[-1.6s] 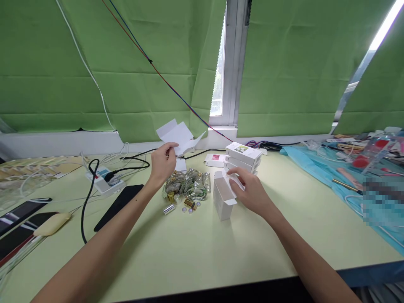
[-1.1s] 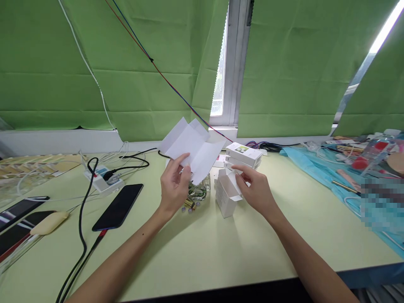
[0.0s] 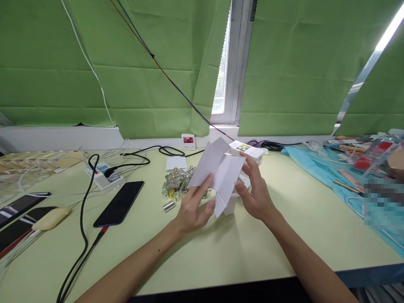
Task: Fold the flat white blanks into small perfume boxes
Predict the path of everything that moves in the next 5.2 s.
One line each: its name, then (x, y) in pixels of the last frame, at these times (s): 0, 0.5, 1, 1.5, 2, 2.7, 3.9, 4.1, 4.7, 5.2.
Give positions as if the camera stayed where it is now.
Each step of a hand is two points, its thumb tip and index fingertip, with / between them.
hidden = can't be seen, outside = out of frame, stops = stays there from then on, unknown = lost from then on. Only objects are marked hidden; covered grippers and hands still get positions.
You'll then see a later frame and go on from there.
white cardboard insert blank: (218, 173) (224, 178) (224, 182) (229, 176) (227, 177) (225, 181) (222, 183) stops
left hand: (211, 199)/(212, 175) (213, 200)/(215, 180) (213, 200)/(224, 187) (211, 200)/(211, 193) (205, 201)/(212, 196) (201, 209)/(207, 202) (206, 211)/(206, 186) (209, 209)/(210, 180) (217, 212)/(218, 182) (218, 212)/(220, 181)
right hand: (234, 183)/(240, 153) (230, 196)/(245, 151) (224, 198)/(244, 152) (229, 191)/(249, 151) (225, 195)/(240, 157) (222, 200)/(237, 160) (221, 202)/(234, 165) (221, 204)/(233, 166) (220, 208)/(230, 169) (220, 207)/(229, 169)

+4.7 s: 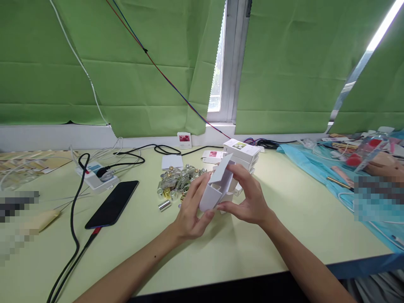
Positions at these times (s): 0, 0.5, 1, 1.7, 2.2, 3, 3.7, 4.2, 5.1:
left hand: (212, 210)/(213, 180) (214, 210)/(215, 179) (215, 210)/(216, 179) (218, 211)/(213, 179) (217, 213)/(212, 179) (219, 218)/(212, 180) (219, 214)/(207, 179) (219, 210)/(204, 172) (219, 210)/(205, 171)
right hand: (215, 207)/(225, 167) (215, 206)/(224, 167) (214, 208)/(224, 169) (214, 213)/(226, 171) (214, 215)/(227, 171) (215, 219)/(226, 173) (214, 218)/(223, 171) (216, 211)/(221, 169) (215, 209)/(220, 168)

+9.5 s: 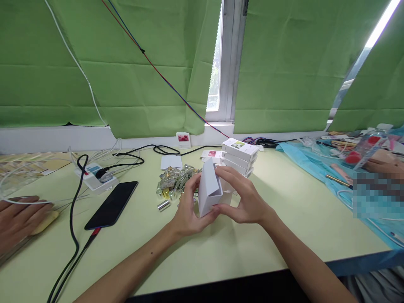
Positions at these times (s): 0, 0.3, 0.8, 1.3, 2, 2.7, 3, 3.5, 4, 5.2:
white cardboard insert blank: (210, 187) (210, 188) (210, 190) (210, 190) (220, 180) (229, 183) (230, 187) (229, 189) (212, 185) (181, 177)
open white perfume box: (226, 194) (226, 194) (226, 194) (226, 194) (226, 194) hidden hidden hidden hidden (219, 188)
left hand: (218, 209)/(203, 174) (218, 210)/(204, 174) (218, 209)/(204, 175) (218, 210)/(204, 175) (219, 223)/(206, 165) (212, 187)/(227, 152) (224, 186)/(247, 159) (225, 189)/(246, 172) (216, 191)/(216, 158) (194, 183)/(192, 167)
right hand: (212, 209)/(212, 171) (212, 209)/(214, 168) (213, 211)/(214, 171) (212, 210)/(213, 175) (228, 186)/(234, 155) (245, 171)/(236, 153) (247, 169)/(233, 153) (246, 170)/(230, 158) (239, 174)/(223, 159) (226, 175)/(222, 172)

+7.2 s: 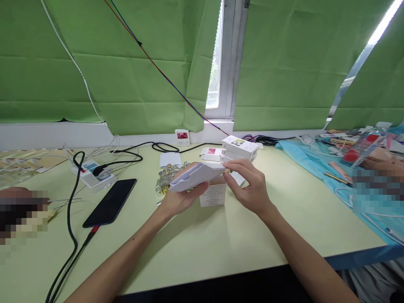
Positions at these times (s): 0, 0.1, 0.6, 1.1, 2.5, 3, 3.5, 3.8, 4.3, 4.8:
white cardboard insert blank: (196, 175) (197, 174) (198, 172) (201, 172) (211, 166) (214, 166) stops
right hand: (228, 174)/(221, 168) (228, 174)/(221, 169) (225, 175)/(219, 174) (225, 175)/(221, 176) (224, 176)/(227, 182) (223, 177)/(226, 181) stops

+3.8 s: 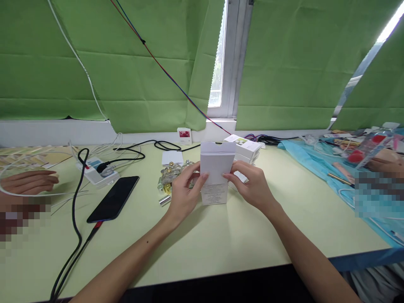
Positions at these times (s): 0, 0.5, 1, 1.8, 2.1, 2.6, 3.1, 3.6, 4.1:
right hand: (226, 173)/(230, 180) (227, 172)/(228, 178) (227, 172)/(227, 178) (227, 172)/(226, 177) (227, 173)/(226, 177) (227, 172)/(228, 179) (226, 174)/(228, 181) (225, 174)/(226, 174) (225, 174)/(228, 155)

